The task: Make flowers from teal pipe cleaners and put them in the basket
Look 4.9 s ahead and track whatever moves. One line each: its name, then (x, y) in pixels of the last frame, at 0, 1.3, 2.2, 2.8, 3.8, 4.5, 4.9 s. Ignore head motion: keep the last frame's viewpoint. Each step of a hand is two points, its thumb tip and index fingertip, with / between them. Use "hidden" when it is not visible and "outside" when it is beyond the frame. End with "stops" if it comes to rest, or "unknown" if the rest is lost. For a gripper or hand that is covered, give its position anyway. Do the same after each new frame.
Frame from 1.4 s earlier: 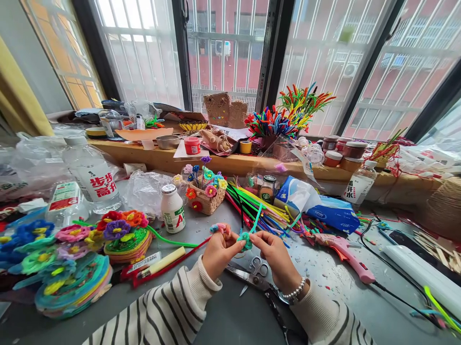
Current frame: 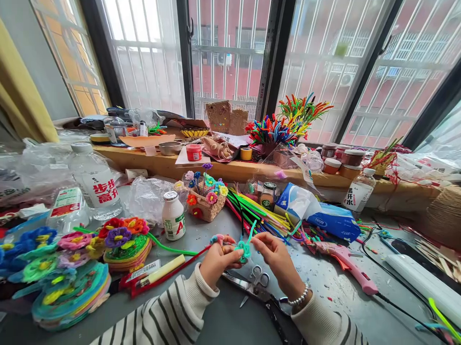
teal pipe cleaner flower: (243, 250) (244, 252) (245, 255) (246, 259) (242, 252) stops
left hand: (246, 251)/(232, 243) (247, 254)/(236, 243) (248, 257)/(238, 244) (250, 261)/(241, 247) (246, 254)/(235, 241) stops
right hand: (254, 243)/(252, 246) (248, 253)/(250, 257) (250, 256)/(251, 255) (250, 255)/(254, 262) (252, 245)/(253, 257) (254, 253)/(247, 251) (253, 255)/(245, 253)

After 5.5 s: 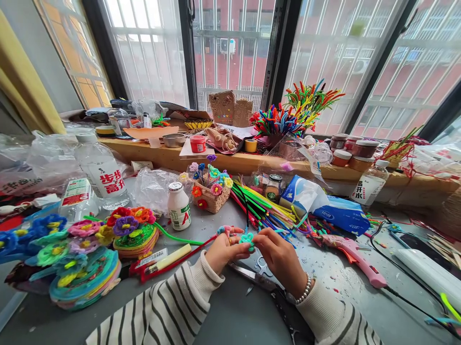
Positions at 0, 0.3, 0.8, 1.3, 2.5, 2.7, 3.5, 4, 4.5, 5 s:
teal pipe cleaner flower: (247, 241) (247, 241) (246, 239) (248, 242) (247, 240) (245, 242) (240, 232) (245, 239) (247, 244) (250, 244)
left hand: (252, 244)/(242, 233) (250, 240)/(241, 234) (248, 239)/(236, 230) (246, 245)/(248, 240) (251, 240)/(243, 235) (252, 244)/(242, 235) (247, 239)/(240, 235) (248, 242)/(241, 252) (256, 253)/(246, 256) (254, 243)/(249, 250)
right hand: (258, 244)/(252, 244) (259, 245)/(250, 245) (255, 246)/(251, 245) (253, 242)/(254, 249) (258, 235)/(254, 243) (262, 233)/(257, 239) (268, 244)/(267, 264) (250, 251)/(252, 265) (255, 238)/(259, 256) (255, 239)/(257, 254)

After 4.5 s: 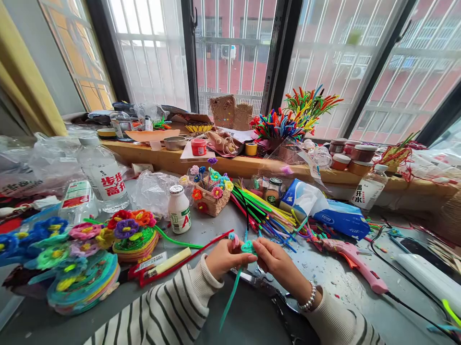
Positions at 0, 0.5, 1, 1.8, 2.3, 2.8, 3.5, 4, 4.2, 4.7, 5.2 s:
teal pipe cleaner flower: (248, 248) (250, 248) (251, 249) (238, 236) (236, 234) (239, 234) (241, 235) (237, 234) (238, 234) (249, 251) (242, 239)
small silver scissors: (261, 278) (261, 278) (261, 278) (275, 268) (280, 263) (270, 249) (251, 256) (251, 255) (253, 252) (263, 238) (257, 250)
left hand: (257, 258)/(247, 261) (254, 247)/(250, 255) (256, 249)/(251, 255) (243, 235)/(239, 237) (242, 233)/(238, 236) (240, 232)/(238, 239) (243, 235)/(238, 239) (240, 233)/(236, 238) (240, 233)/(235, 237) (254, 251)/(249, 259) (244, 236)/(242, 238)
right hand: (255, 243)/(259, 261) (256, 243)/(258, 258) (258, 238)/(260, 257) (285, 278)/(276, 274) (295, 264)/(290, 264) (270, 249)/(273, 254) (246, 265)/(253, 273) (245, 262)/(259, 272) (248, 257)/(260, 270) (257, 246)/(265, 260) (252, 256)/(262, 269)

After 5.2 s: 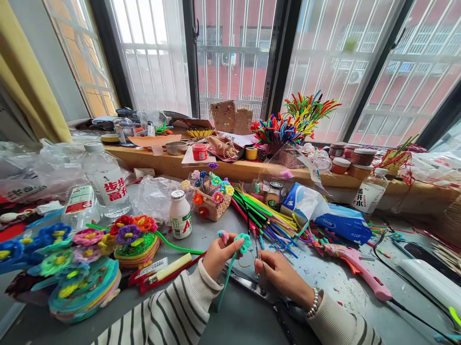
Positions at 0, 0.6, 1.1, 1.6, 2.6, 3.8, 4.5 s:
teal pipe cleaner flower: (243, 243) (240, 240) (252, 261) (251, 246) (239, 239) stops
small silver scissors: (258, 255) (254, 259) (261, 243) (263, 239) (247, 259) stops
left hand: (245, 241)/(243, 243) (240, 237)/(237, 239) (255, 253)/(250, 257) (253, 250)/(253, 247) (239, 235)/(236, 239) (236, 234)/(233, 235) (238, 235)/(235, 234)
right hand: (254, 261)/(263, 275) (249, 269)/(265, 281) (258, 250)/(264, 268) (256, 246)/(258, 263) (240, 271)/(253, 282) (245, 263)/(257, 281) (244, 270)/(262, 283)

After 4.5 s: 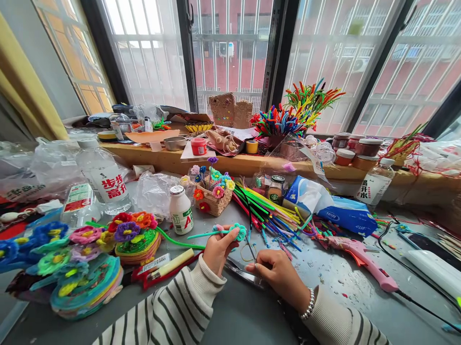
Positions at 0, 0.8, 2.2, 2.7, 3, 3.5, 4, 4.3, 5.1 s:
teal pipe cleaner flower: (239, 233) (239, 236) (243, 235) (241, 233) (243, 235) (244, 238) (253, 248) (260, 241) (240, 236)
small silver scissors: (253, 254) (254, 257) (253, 252) (257, 247) (254, 253) (262, 245) (269, 244) (277, 236) (254, 259)
left hand: (240, 230)/(236, 229) (241, 231)/(235, 228) (246, 235)/(236, 227) (243, 233)/(237, 226) (246, 234)/(234, 219) (247, 237)/(237, 220) (259, 258)/(250, 239) (257, 248)/(253, 247) (242, 232)/(236, 230)
right hand: (246, 265)/(265, 278) (248, 272)/(264, 278) (250, 260)/(255, 278) (252, 257)/(263, 272) (250, 264)/(258, 279) (255, 252)/(266, 269) (262, 245)/(266, 256) (268, 240)/(270, 250) (249, 270)/(264, 281)

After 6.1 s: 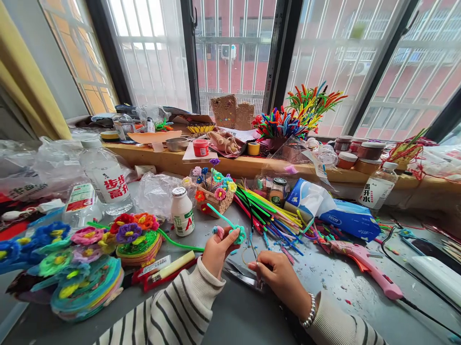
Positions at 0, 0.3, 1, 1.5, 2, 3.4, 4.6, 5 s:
right hand: (249, 262)/(262, 280) (248, 267)/(259, 280) (246, 263)/(264, 278) (248, 265)/(260, 282) (247, 267)/(258, 288) (253, 257)/(260, 277) (250, 262)/(268, 275) (257, 259)/(268, 272)

